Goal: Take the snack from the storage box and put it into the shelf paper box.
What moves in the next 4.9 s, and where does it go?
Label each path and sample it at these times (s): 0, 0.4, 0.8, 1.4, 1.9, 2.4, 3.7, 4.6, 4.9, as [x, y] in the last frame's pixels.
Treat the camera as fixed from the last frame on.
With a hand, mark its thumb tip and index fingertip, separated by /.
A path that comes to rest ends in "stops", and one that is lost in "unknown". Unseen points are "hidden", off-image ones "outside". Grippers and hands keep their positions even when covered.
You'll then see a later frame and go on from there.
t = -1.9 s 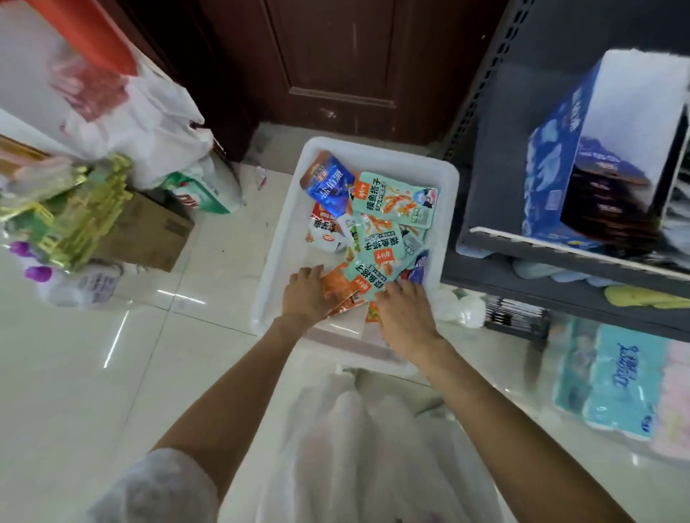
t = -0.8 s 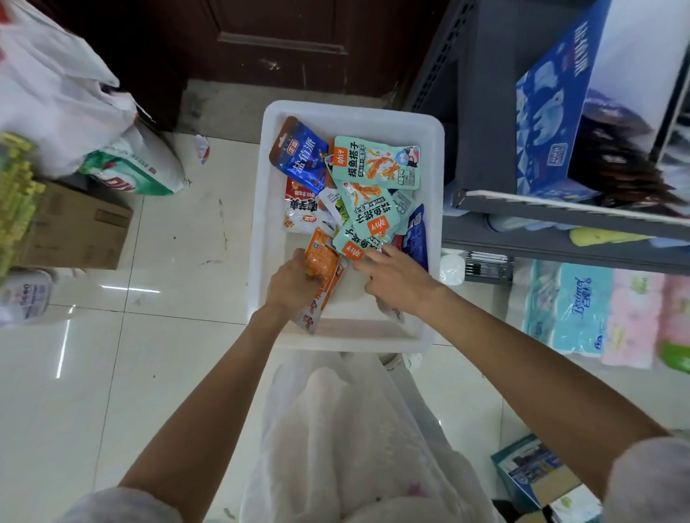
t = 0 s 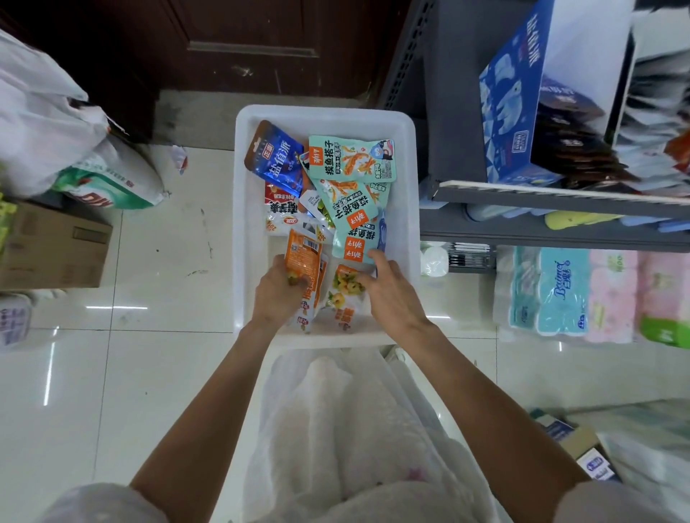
blue polar bear snack packet: [381, 235] [381, 235] [357, 268] [368, 239] [485, 262] outside outside outside outside
white and orange snack packet: [346, 295] [340, 288] [292, 255] [272, 243] [419, 261] outside outside outside [664, 146]
pair of white and orange snack packets: [305, 275] [306, 274] [289, 257] [266, 243] [411, 260] outside outside outside [650, 152]
left hand: [304, 274]/[293, 261] [304, 277]/[294, 263] [288, 264]/[278, 244] [269, 249]/[257, 213] [426, 261]/[440, 242] outside outside outside [659, 156]/[630, 118]
right hand: [373, 289]/[357, 268] [365, 287]/[354, 282] [333, 281]/[328, 280] [387, 223]/[380, 205] [513, 233]/[506, 225] outside outside outside outside

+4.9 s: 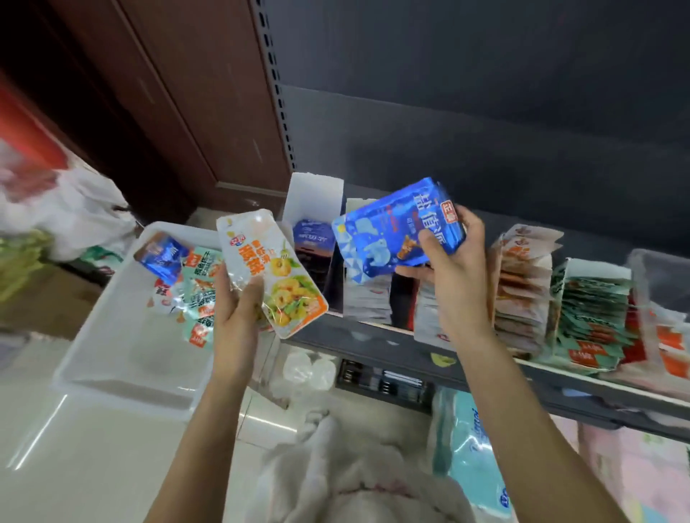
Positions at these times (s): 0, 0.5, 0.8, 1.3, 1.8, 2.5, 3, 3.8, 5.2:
blue polar bear snack packet: [399, 230] [320, 189] [296, 214] [307, 202] [308, 230] stops
white and orange snack packet: [278, 274] [243, 236] [248, 239] [253, 243] [262, 242] [583, 272] [533, 242] hidden [531, 237]
pair of white and orange snack packets: [265, 276] [230, 233] [216, 224] [217, 226] [223, 217] [358, 230] [455, 259] [539, 266] [599, 274]
left hand: [256, 278]/[245, 252] [223, 232]/[216, 212] [229, 231]/[221, 213] [232, 235]/[222, 214] [242, 231]/[227, 207] [357, 234]/[354, 193] [454, 268]/[434, 217] [540, 288]/[518, 221] [566, 277]/[571, 252]
right hand: [423, 234]/[446, 209] [326, 186]/[340, 157] [317, 226]/[308, 225] [309, 190]/[316, 184] [303, 218]/[304, 197] [589, 286]/[621, 282] [547, 258]/[545, 252] [564, 267]/[573, 265] [611, 275]/[617, 259]

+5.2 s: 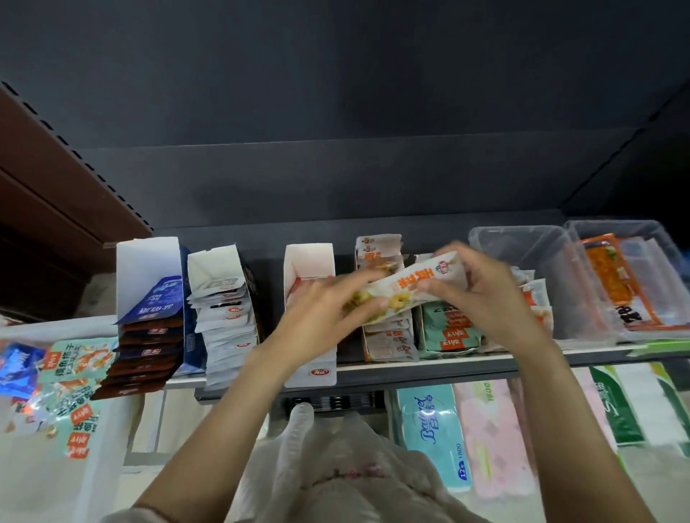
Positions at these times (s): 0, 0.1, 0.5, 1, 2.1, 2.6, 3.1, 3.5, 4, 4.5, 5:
pair of white and orange snack packets: [410, 286] [440, 263] [421, 247] [383, 264] stops
mint green snack packet: [79, 359] [79, 359] [79, 359] [79, 359] [79, 359] [79, 359] [59, 393] [58, 420] outside [60, 438] [379, 405]
mint green snack packet: [72, 397] [72, 397] [72, 397] [72, 397] [72, 397] [72, 397] [42, 418] [15, 437] outside outside [242, 411]
left hand: [384, 296]/[389, 267] [375, 258]/[367, 228] [376, 302]/[380, 287] [376, 290]/[380, 285] [55, 441]/[79, 422] [11, 426]/[3, 416] [46, 410]/[46, 411] [49, 430]/[40, 430] outside outside [232, 434]/[237, 369]
right hand: [419, 285]/[422, 266] [460, 259]/[470, 252] [439, 231]/[442, 227] [385, 253]/[372, 246] [107, 428]/[97, 428] [51, 414]/[53, 381] [47, 420]/[66, 384] [64, 433]/[66, 414] [3, 441]/[37, 410] [70, 427]/[91, 410] [393, 403]/[440, 396]

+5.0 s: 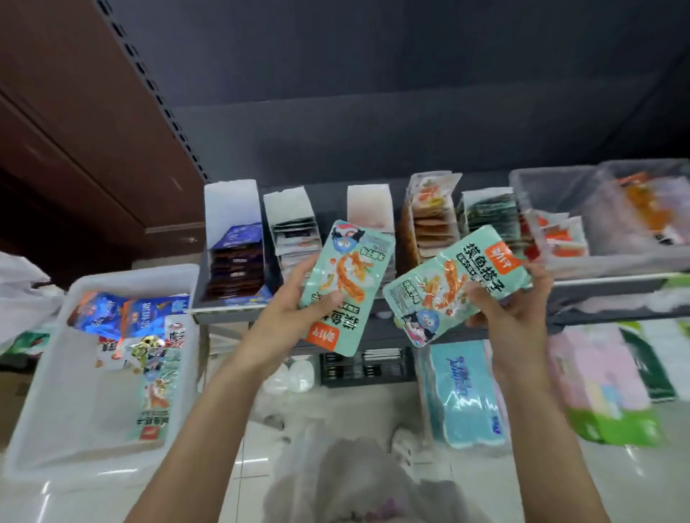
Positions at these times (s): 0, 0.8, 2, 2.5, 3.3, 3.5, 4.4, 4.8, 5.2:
mint green snack packet: [457, 285] [647, 186] [502, 192] [493, 192] stops
mint green snack packet: [346, 287] [519, 132] [497, 206] stops
mint green snack packet: [188, 406] [188, 406] [188, 406] [188, 406] [188, 406] [184, 414] [140, 340] [205, 338] [437, 357]
mint green snack packet: [157, 399] [157, 399] [157, 399] [157, 399] [161, 391] [168, 394] [115, 369] [181, 358] [369, 375]
mint green snack packet: hidden hidden hidden hidden hidden hidden [94, 326] [157, 310] [365, 317]
left hand: [344, 298]/[338, 257] [522, 106]/[516, 99] [501, 196]/[499, 176] [327, 306]/[330, 300] [147, 390]/[133, 378] [154, 384]/[140, 376] [85, 362]/[93, 353] [152, 357]/[166, 338] [364, 368]/[363, 350]
right hand: [470, 282]/[515, 265] outside [545, 163]/[519, 159] [368, 290]/[350, 293] [142, 368]/[147, 344] [154, 375]/[168, 343] [116, 364]/[126, 351] [200, 372]/[211, 356] [450, 387]/[445, 367]

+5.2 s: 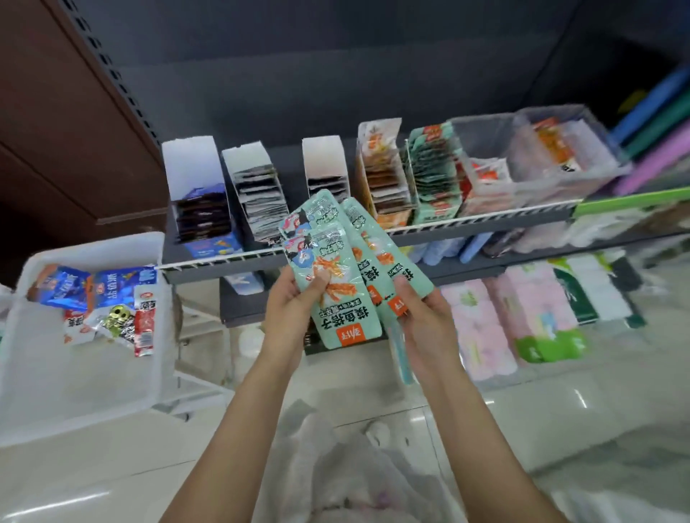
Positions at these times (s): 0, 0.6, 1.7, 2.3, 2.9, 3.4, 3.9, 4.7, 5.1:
mint green snack packet: [386, 257] [509, 129] [458, 101] [458, 101] [458, 101] hidden hidden hidden hidden
mint green snack packet: [332, 286] [374, 197] [422, 115] [539, 103] [527, 102] [519, 89] [461, 96] [431, 135] [431, 135]
mint green snack packet: [323, 232] [375, 183] [377, 108] [419, 105] [441, 120] [440, 144] [432, 150] stops
left hand: [326, 274]/[324, 262] [361, 180]/[363, 177] [420, 116]/[396, 112] [417, 95]/[427, 78] [456, 101]/[452, 95] [457, 141]/[441, 122] [436, 152]/[434, 143] [394, 119]/[392, 125] [228, 282]/[233, 281]
right hand: [397, 276]/[393, 266] [534, 139]/[528, 129] [423, 144]/[429, 142] [559, 115]/[567, 106] [548, 110]/[552, 99] [544, 85]/[540, 85] [486, 66]/[481, 64] [456, 101]/[441, 102] [281, 257]/[266, 264]

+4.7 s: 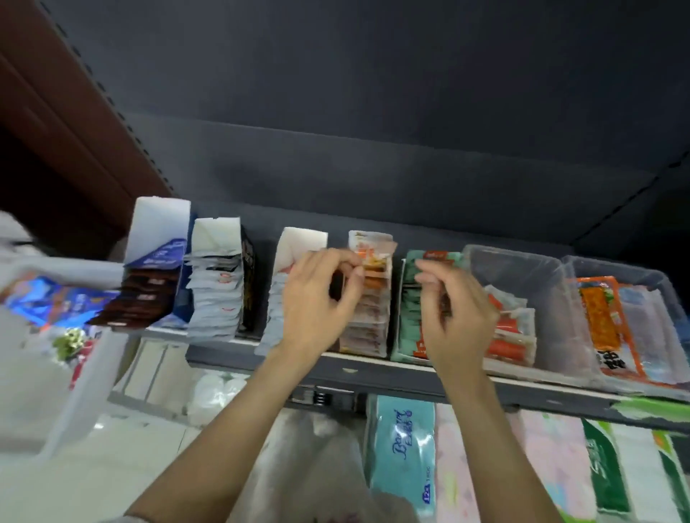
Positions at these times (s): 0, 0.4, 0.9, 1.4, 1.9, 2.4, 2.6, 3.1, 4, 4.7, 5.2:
red and white snack packet: [84, 356] [84, 356] [84, 356] [96, 346] [37, 382] outside outside outside [197, 335] [286, 277] hidden
white and black kelp snack packets: [65, 344] [65, 344] [65, 344] [59, 351] [13, 370] outside outside outside [43, 350] [173, 328] [192, 311]
blue polar bear snack packet: hidden hidden hidden hidden [72, 357] [6, 372] [24, 394] stops
left hand: [353, 266]/[355, 266] [101, 404]/[120, 394] [5, 383]/[5, 363] [50, 352]/[45, 339] [21, 376]/[20, 363] outside outside outside [48, 309]/[51, 306] [162, 291]/[170, 280] [178, 283]/[173, 263]
right hand: [435, 272]/[419, 261] [166, 395]/[151, 395] [38, 377]/[42, 358] [67, 366]/[102, 337] [7, 390]/[58, 361] outside/[8, 370] outside outside [221, 332]/[221, 333] [299, 274]/[296, 274] [186, 318]/[214, 286]

